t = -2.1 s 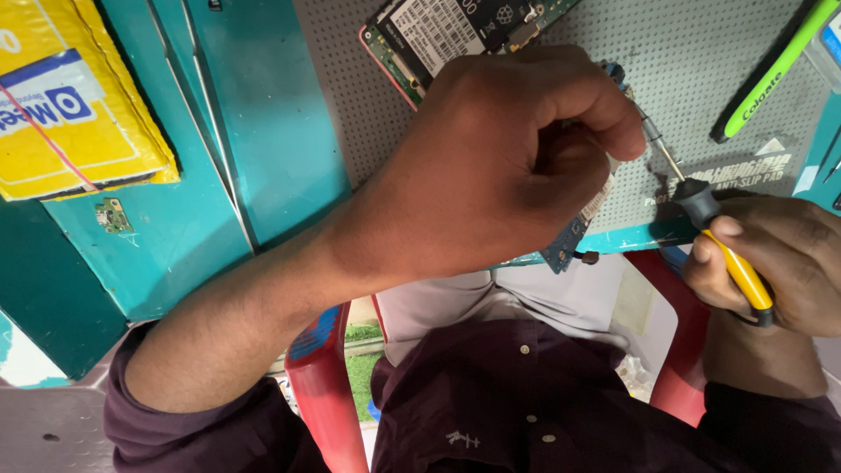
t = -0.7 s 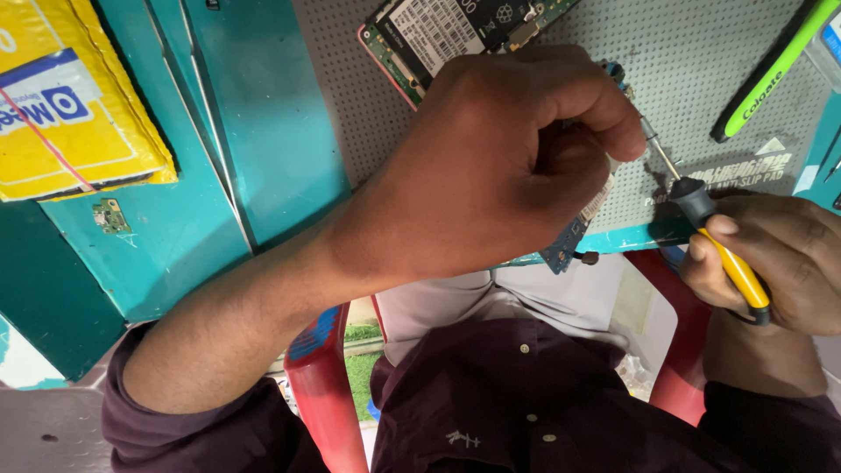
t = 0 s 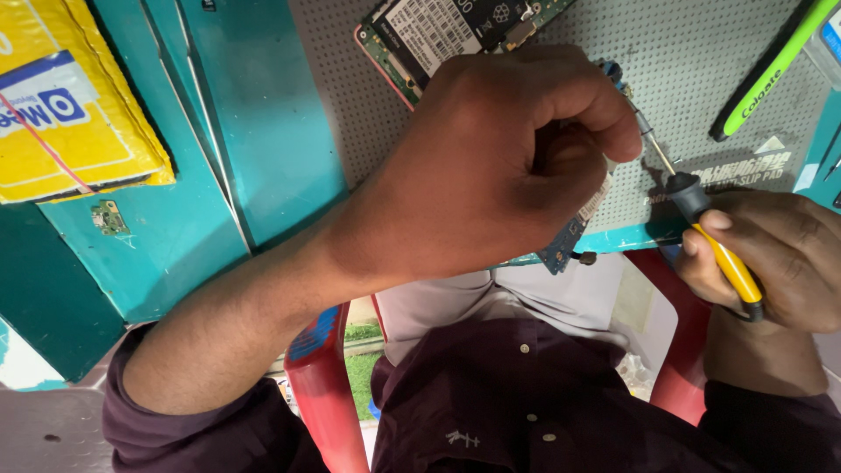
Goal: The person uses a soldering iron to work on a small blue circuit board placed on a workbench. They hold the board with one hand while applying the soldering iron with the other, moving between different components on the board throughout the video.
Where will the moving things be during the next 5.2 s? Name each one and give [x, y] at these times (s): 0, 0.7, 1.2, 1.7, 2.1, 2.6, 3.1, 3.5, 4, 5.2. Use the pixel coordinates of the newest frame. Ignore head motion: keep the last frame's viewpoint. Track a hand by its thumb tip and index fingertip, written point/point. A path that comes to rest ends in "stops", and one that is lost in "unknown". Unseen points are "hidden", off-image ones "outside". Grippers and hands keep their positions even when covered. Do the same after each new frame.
yellow and grey soldering iron: [687, 196] [691, 200] [691, 203] [690, 204] [691, 204] [694, 204] [694, 206] [695, 206] [695, 206] [703, 205]
blue circuit board: [601, 181] [601, 181] [590, 179] [574, 151] [576, 148] [608, 109] stops
left hand: [596, 148]/[616, 147] [596, 151]/[617, 146] [565, 147]/[608, 143] [540, 125]/[589, 126] [555, 124]/[585, 122] [557, 111]/[555, 73] [554, 104]/[548, 79] [566, 111]/[552, 85] [558, 100]/[553, 70] [559, 100]/[539, 87]
right hand: [682, 232]/[715, 218] [686, 233]/[719, 221] [685, 233]/[716, 224] [683, 236]/[717, 224] [688, 235]/[717, 225] [693, 238]/[718, 229] [699, 238]/[718, 225] [697, 240]/[720, 228] [702, 238]/[721, 228] [712, 238]/[723, 222]

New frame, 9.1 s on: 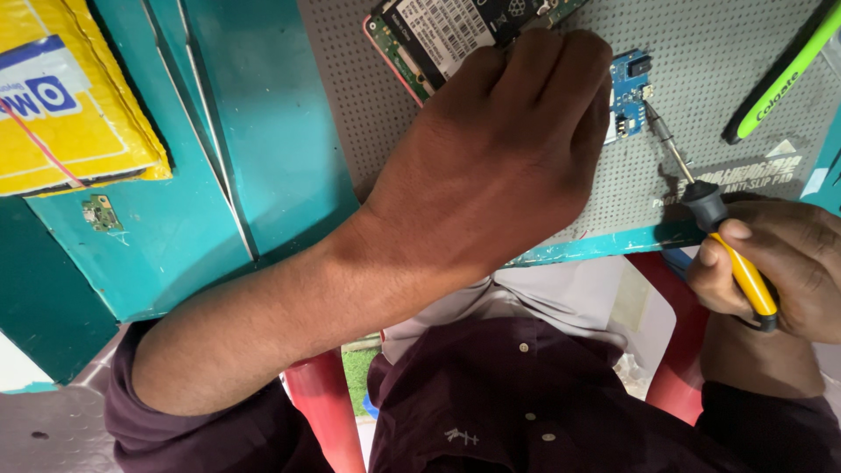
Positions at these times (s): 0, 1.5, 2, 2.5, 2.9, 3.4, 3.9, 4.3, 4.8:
blue circuit board: [623, 99] [625, 102] [624, 101] [625, 101] [626, 102] [627, 102] [627, 100] [626, 100] [596, 109]
left hand: [573, 98]/[551, 84] [562, 112]/[540, 102] [559, 106]/[538, 97] [568, 107]/[541, 101] [572, 103]/[544, 98] [570, 102]/[546, 96] [571, 102]/[547, 96] [562, 107]/[547, 93] [464, 68]/[464, 57]
right hand: [711, 241]/[728, 231] [680, 237]/[708, 230] [683, 237]/[709, 228] [683, 240]/[710, 226] [676, 244]/[715, 229] [680, 241]/[714, 230] [678, 242]/[709, 226] [682, 245]/[713, 232] [689, 241]/[718, 228]

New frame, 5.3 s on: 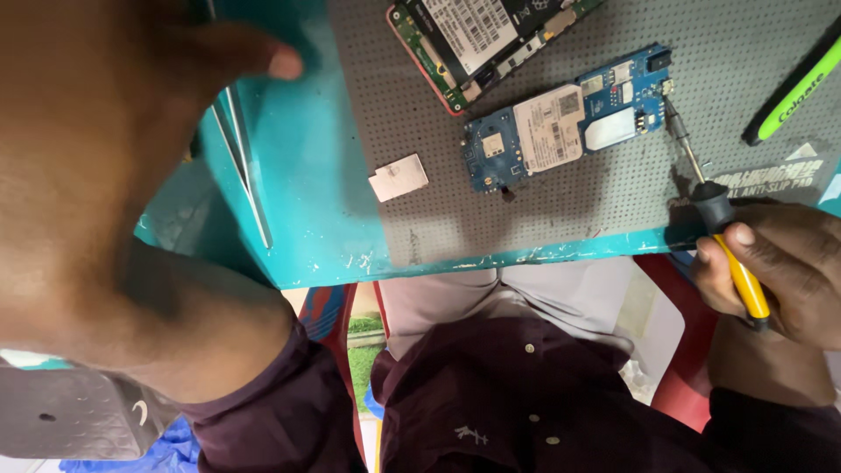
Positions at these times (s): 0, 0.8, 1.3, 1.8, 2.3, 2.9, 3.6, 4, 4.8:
metal tweezers: [234, 138] [281, 72] [639, 83] [626, 89] [622, 95] [619, 95] [618, 94] stops
left hand: [307, 93]/[272, 92] [315, 77]/[270, 58] [584, 107]/[564, 97] [546, 108]/[532, 125] [549, 137]/[526, 158] [555, 160]/[520, 173] [556, 150]/[527, 161] [562, 166]/[529, 170] [551, 159]/[520, 164]
right hand: [708, 239]/[726, 223] [719, 245]/[707, 229] [707, 254]/[709, 223] [702, 245]/[727, 222] [700, 249]/[724, 223] stops

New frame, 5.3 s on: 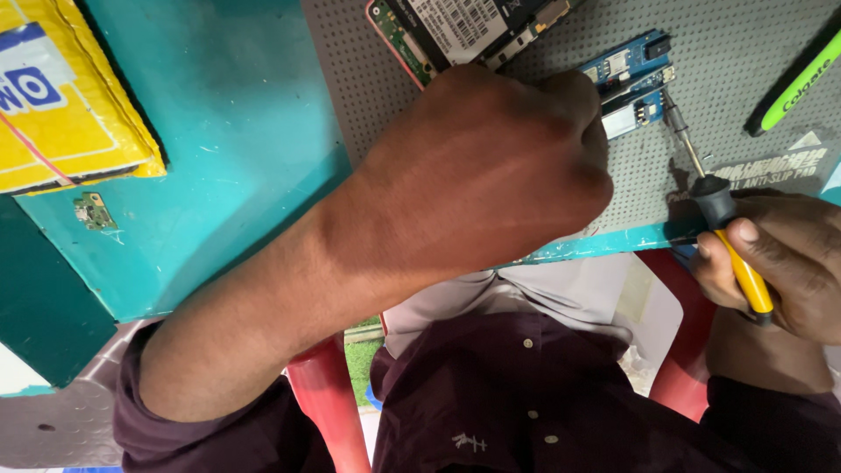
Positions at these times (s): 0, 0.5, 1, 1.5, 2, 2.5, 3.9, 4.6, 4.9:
right hand: [707, 241]/[712, 225] [726, 240]/[729, 256] [715, 235]/[717, 241] [716, 234]/[718, 259] [729, 237]/[730, 254] [722, 247]/[716, 247] [724, 232]/[728, 271] [729, 235]/[733, 265] [741, 230]/[743, 262]

